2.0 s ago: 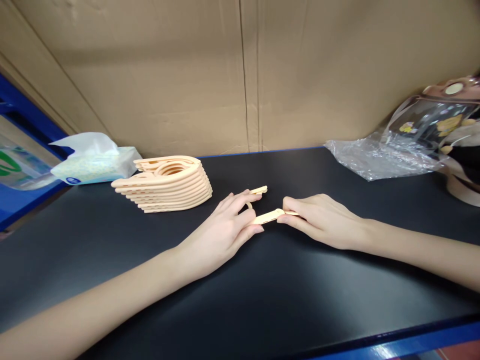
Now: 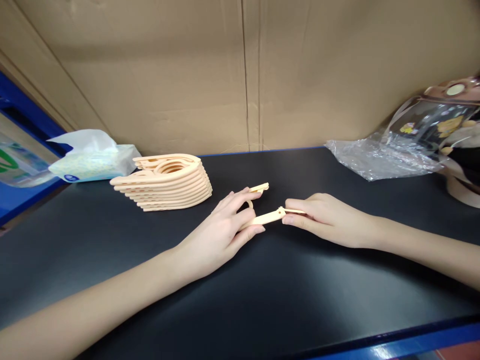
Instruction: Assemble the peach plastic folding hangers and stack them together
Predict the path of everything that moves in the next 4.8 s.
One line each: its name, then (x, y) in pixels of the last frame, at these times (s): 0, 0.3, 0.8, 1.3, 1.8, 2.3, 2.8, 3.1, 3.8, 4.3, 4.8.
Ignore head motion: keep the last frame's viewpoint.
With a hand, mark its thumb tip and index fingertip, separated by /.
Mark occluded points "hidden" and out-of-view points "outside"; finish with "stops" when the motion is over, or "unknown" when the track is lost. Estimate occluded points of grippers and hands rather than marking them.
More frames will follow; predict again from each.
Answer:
curved peach plastic hanger piece: (295, 211) (295, 214) (295, 217) (296, 218) (297, 220) (298, 221) (298, 222) (298, 223) (299, 232) (290, 227) (273, 217)
left hand: (261, 227)/(254, 235) (260, 230)/(256, 235) (262, 230)/(258, 234) (262, 232)/(259, 234) (263, 234)/(257, 236) (264, 235)/(258, 236) (264, 234)/(259, 236) (263, 235)/(257, 237) (265, 232)/(258, 225) (245, 217)/(259, 199) (249, 210)/(255, 194)
right hand: (281, 218)/(302, 224) (285, 219)/(301, 225) (288, 222)/(299, 218) (285, 223)/(300, 219) (281, 226)/(303, 221) (282, 225)/(306, 223) (283, 225)/(306, 224) (283, 225)/(305, 224) (287, 241)/(302, 233) (294, 236)/(291, 240) (300, 235)/(289, 244)

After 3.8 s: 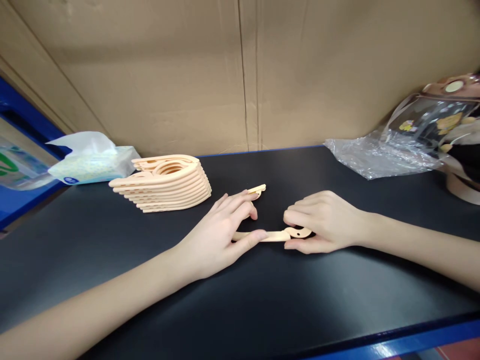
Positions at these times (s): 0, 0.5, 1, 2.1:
curved peach plastic hanger piece: (299, 232) (290, 227) (272, 217) hidden
left hand: (264, 232)/(257, 225) (244, 218)/(258, 199) (248, 210)/(254, 194) (246, 208)/(251, 192)
right hand: (286, 241)/(301, 232) (293, 235)/(290, 240) (299, 234)/(288, 244) (296, 239)/(275, 248)

